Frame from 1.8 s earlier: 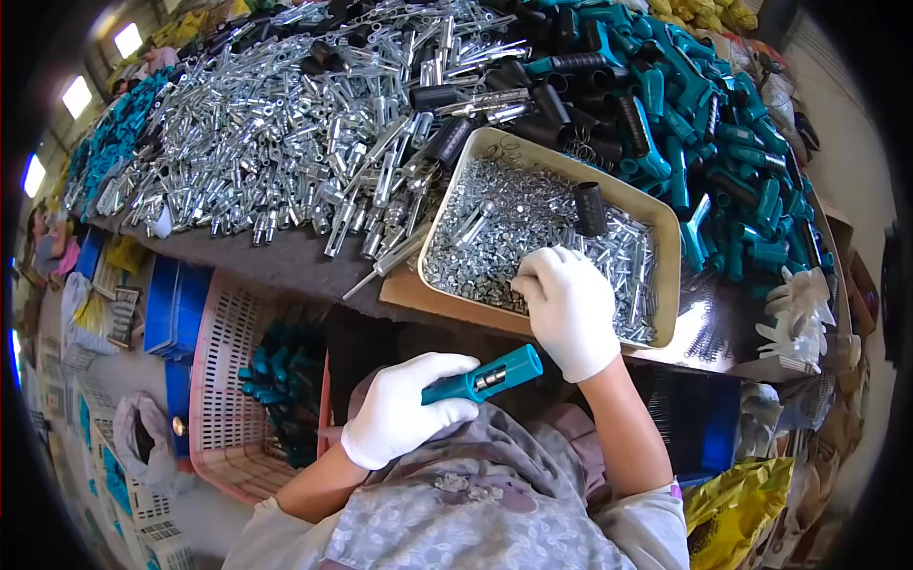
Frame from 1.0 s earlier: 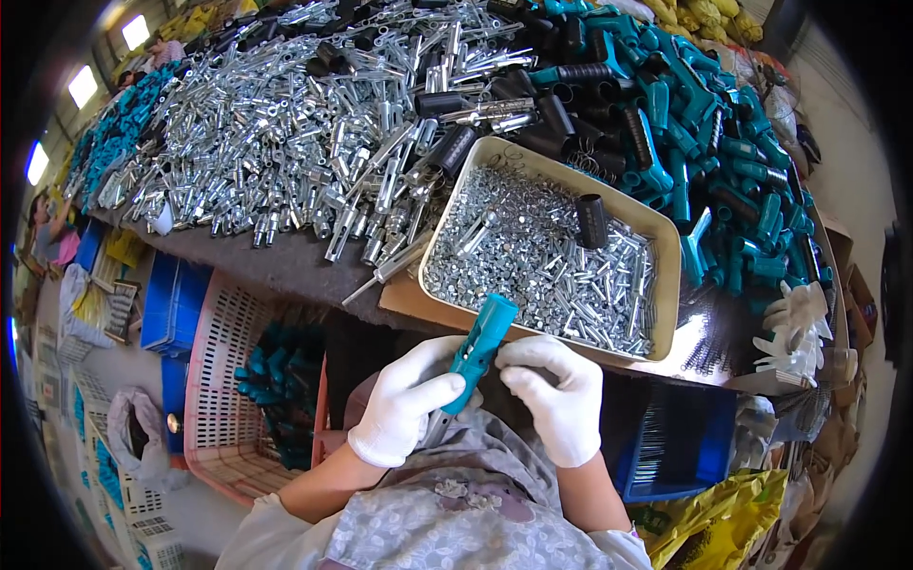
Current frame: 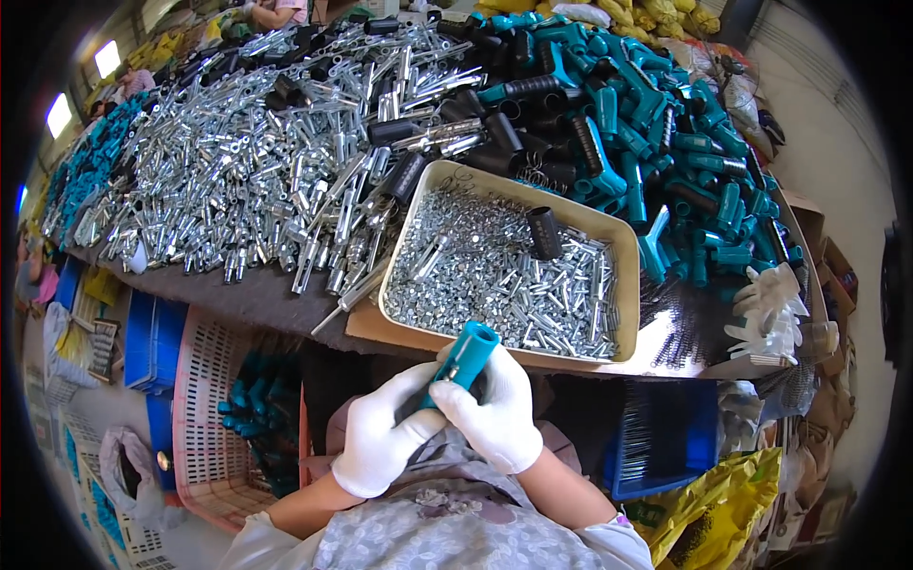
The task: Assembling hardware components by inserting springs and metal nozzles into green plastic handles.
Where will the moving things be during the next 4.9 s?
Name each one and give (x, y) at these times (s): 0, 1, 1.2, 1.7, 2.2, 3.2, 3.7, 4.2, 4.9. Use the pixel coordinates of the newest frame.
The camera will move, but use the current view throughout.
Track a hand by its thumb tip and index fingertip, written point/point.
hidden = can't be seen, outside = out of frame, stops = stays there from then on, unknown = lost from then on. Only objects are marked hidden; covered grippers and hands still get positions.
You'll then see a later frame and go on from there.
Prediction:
teal plastic tube with metal barrel: (461, 365) (494, 415) (497, 424) (479, 439) (469, 439) (458, 421) (448, 424) (451, 429) (447, 445)
black grip sleeve: (544, 234) (539, 359) (528, 383) (514, 430) (506, 430) (496, 407) (490, 411) (491, 415) (485, 433)
teal pistol-grip handle: (652, 247) (652, 247) (652, 247) (652, 247) (652, 247) (652, 247) (652, 247) (653, 235) (601, 388)
dark coil spring: hidden hidden hidden hidden hidden (551, 408) (531, 406) (538, 391) (528, 417)
left hand: (448, 413)/(435, 365) (466, 423)/(484, 412) (493, 411)/(510, 402) (513, 464)/(514, 405) (501, 463)/(505, 407) (500, 446)/(493, 383) (481, 452)/(487, 392) (495, 452)/(487, 392) (486, 467)/(481, 413)
right hand: (430, 390)/(445, 361) (551, 373)/(547, 315) (533, 403)/(546, 342) (670, 351)/(706, 328) (645, 320)/(670, 295) (576, 402)/(556, 391) (537, 396)/(523, 385) (646, 257)/(660, 236) (588, 422)/(576, 363)

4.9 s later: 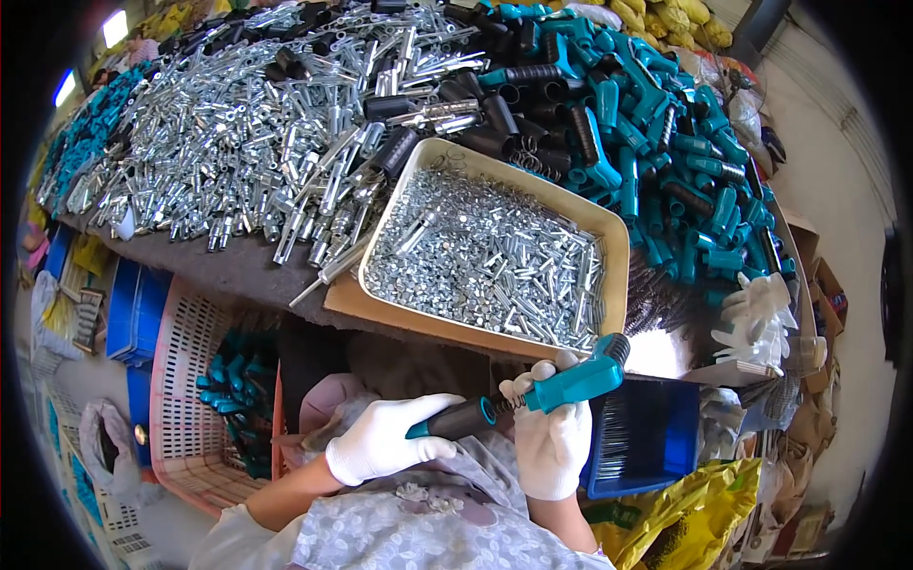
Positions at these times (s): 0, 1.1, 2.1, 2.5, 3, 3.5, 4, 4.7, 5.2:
teal plastic tube with metal barrel: (419, 429) (366, 432) (375, 450) (365, 448) (384, 455) (363, 396) (396, 451) (390, 371) (411, 406)
black grip sleeve: (459, 419) (401, 432) (410, 456) (402, 452) (415, 459) (381, 385) (423, 448) (414, 416) (433, 441)
teal pistol-grip handle: (582, 379) (459, 440) (503, 458) (494, 454) (486, 460) (452, 360) (493, 445) (438, 463) (451, 472)
left hand: (458, 455)/(457, 398) (390, 463)/(397, 423) (381, 465)/(386, 441) (390, 457)/(397, 427) (402, 450)/(405, 427) (394, 413)/(390, 393) (412, 442)/(415, 428) (268, 256)/(259, 221) (231, 257)/(223, 246)
right hand: (566, 413)/(558, 353) (459, 456)/(448, 422) (546, 394)/(499, 371) (565, 401)/(544, 357) (535, 432)/(508, 408) (515, 410)/(497, 390) (504, 418)/(501, 401) (404, 402)/(383, 385) (401, 431)/(398, 411)

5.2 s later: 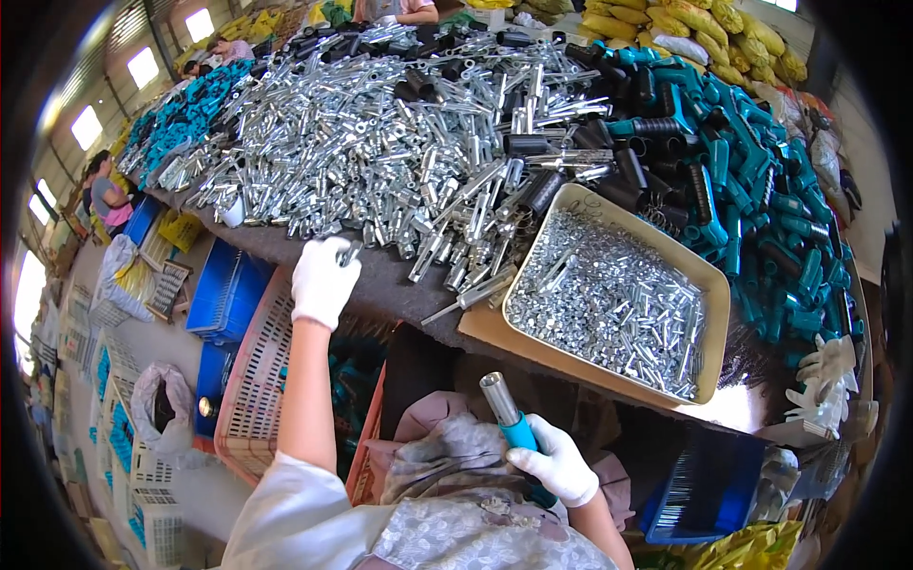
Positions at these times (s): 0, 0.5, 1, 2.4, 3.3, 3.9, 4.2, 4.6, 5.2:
teal plastic tube with metal barrel: (518, 432) (511, 440) (524, 440) (533, 457) (540, 453) (546, 453) (561, 453) (561, 452) (505, 436)
black grip sleeve: (532, 467) hidden hidden hidden hidden hidden hidden (514, 456) (495, 445)
teal pistol-grip handle: (544, 497) (575, 462) (587, 454) (615, 464) (626, 464) (631, 459) (626, 453) (456, 460) (480, 460)
short metal nozzle: (348, 254) (377, 253) (376, 263) (474, 428) (474, 417) (482, 421) (497, 423) (618, 442) hidden
left hand: (350, 264)/(342, 252) (391, 268)/(386, 246) (380, 270)/(378, 254) (478, 441)/(488, 423) (481, 441)/(496, 419) (493, 439)/(506, 415) (496, 445)/(504, 446) (468, 474)/(492, 428) (497, 469)/(502, 436)
right hand: (505, 454)/(503, 435) (502, 461)/(500, 433) (506, 457)/(510, 416) (514, 465)/(517, 437) (519, 460)/(525, 433) (524, 461)/(530, 431) (534, 463)/(539, 432) (639, 417)/(625, 424) (496, 406)/(496, 407)

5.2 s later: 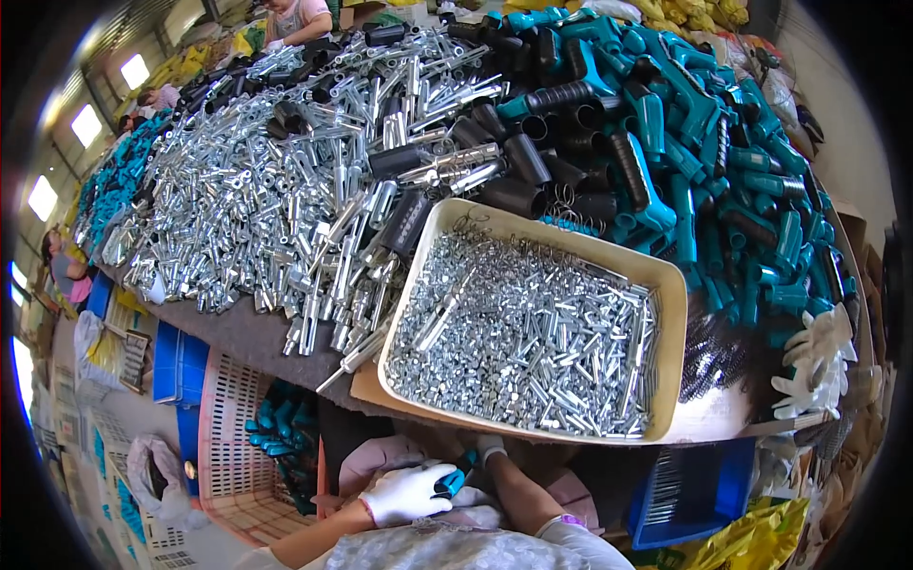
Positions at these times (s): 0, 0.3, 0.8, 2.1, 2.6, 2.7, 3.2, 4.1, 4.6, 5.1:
teal plastic tube with metal barrel: (471, 457) (470, 454) (476, 454) hidden hidden hidden (271, 383) hidden hidden hidden
black grip sleeve: (462, 467) (461, 462) (469, 462) hidden hidden hidden (269, 397) hidden hidden hidden
teal pistol-grip handle: (449, 484) (449, 473) (454, 476) hidden hidden (489, 448) (257, 433) hidden hidden hidden
metal cylinder with protruding rod: (359, 356) (359, 356) (359, 356) (359, 356) (359, 356) (359, 356) (359, 356) (359, 356) (355, 357) (253, 241)
left hand: (452, 505)/(455, 469) (468, 488)/(461, 451) (455, 495)/(453, 463) (479, 463)/(472, 452) (487, 462)/(480, 449) (483, 466)/(480, 447) (272, 466)/(251, 421) (316, 413)/(320, 407) (342, 370)/(338, 343) (278, 230)/(285, 233)
right hand: (463, 422)/(467, 421) (465, 426)/(468, 423) (467, 425)/(471, 421) (471, 422)/(474, 421) (477, 418)/(475, 413) (490, 412)/(483, 407) (507, 439)/(504, 436) (467, 446)/(461, 442) (422, 473)/(407, 464) (418, 474)/(401, 465)

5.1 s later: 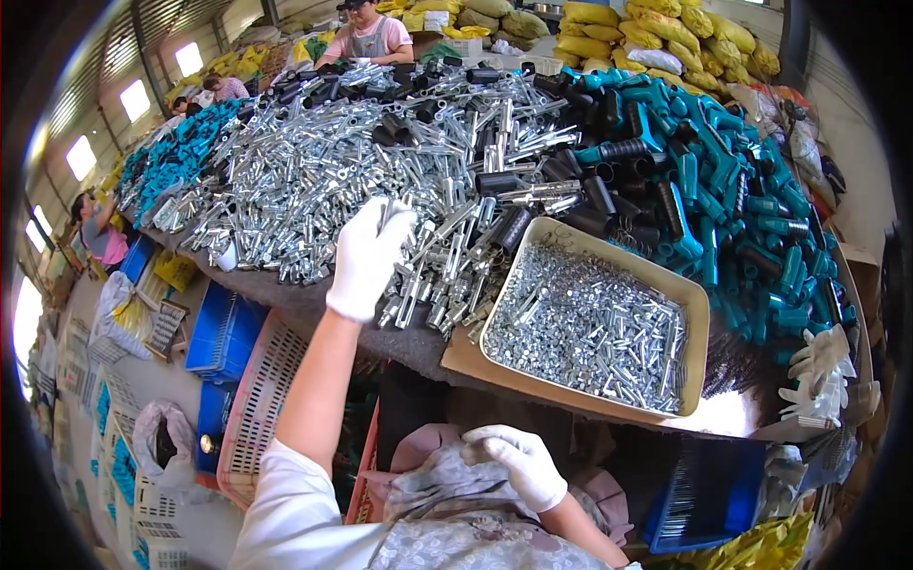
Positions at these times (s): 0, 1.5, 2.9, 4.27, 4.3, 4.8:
metal cylinder with protruding rod: (384, 217) hidden hidden (364, 415) (364, 416) (456, 424)
slotted metal sleeve: hidden hidden hidden (432, 391) (441, 399) (494, 460)
left hand: (398, 215)/(400, 220) (410, 167)/(408, 166) (368, 206)/(363, 205) (354, 383)/(363, 383) (335, 374)/(355, 373) (399, 381)/(446, 377)
right hand: (485, 443)/(464, 439) (351, 370)/(336, 332) (340, 358)/(327, 335) (421, 397)/(407, 382) (431, 412)/(422, 394) (486, 472)/(490, 448)

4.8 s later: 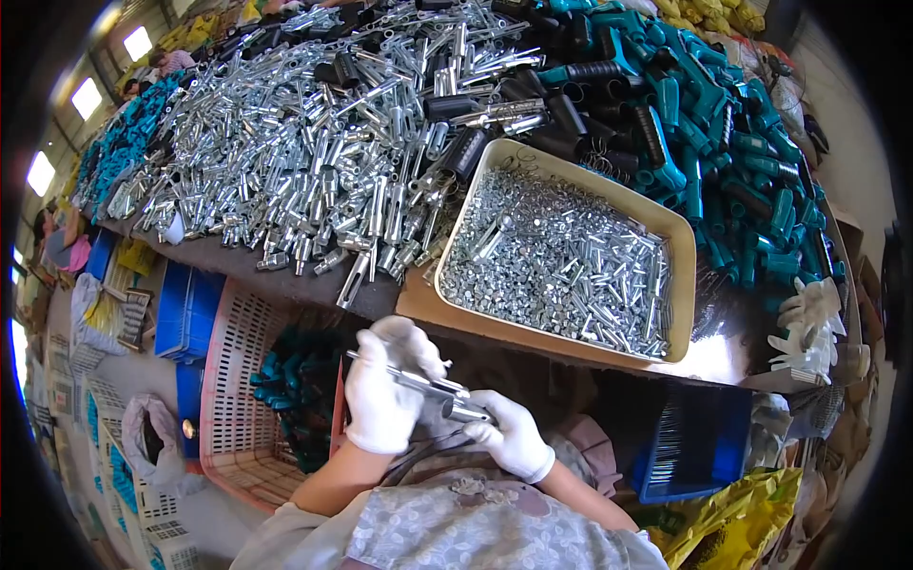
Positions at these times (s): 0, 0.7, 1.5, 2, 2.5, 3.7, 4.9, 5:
metal cylinder with protruding rod: (417, 380) (437, 423) (389, 350) (493, 404) (488, 415) (505, 416) (428, 423) (435, 425)
slotted metal sleeve: (468, 413) (438, 423) (450, 373) (547, 409) (520, 419) (539, 404) (475, 412) (483, 417)
thin metal pin with spring: hidden hidden hidden hidden hidden (609, 425) (562, 399) (554, 406)
left hand: (352, 335)/(404, 326) (467, 449)/(462, 407) (396, 355)/(379, 296) (490, 422)/(502, 383) (507, 434)/(512, 409) (514, 438)/(520, 400) (453, 434)/(452, 401) (458, 437)/(460, 405)
right hand: (461, 427)/(463, 400) (494, 378)/(491, 366) (596, 275)/(605, 256) (561, 428)/(571, 407) (677, 419)/(678, 410) (631, 428)/(633, 419) (591, 402)/(590, 396) (573, 411)/(572, 402)

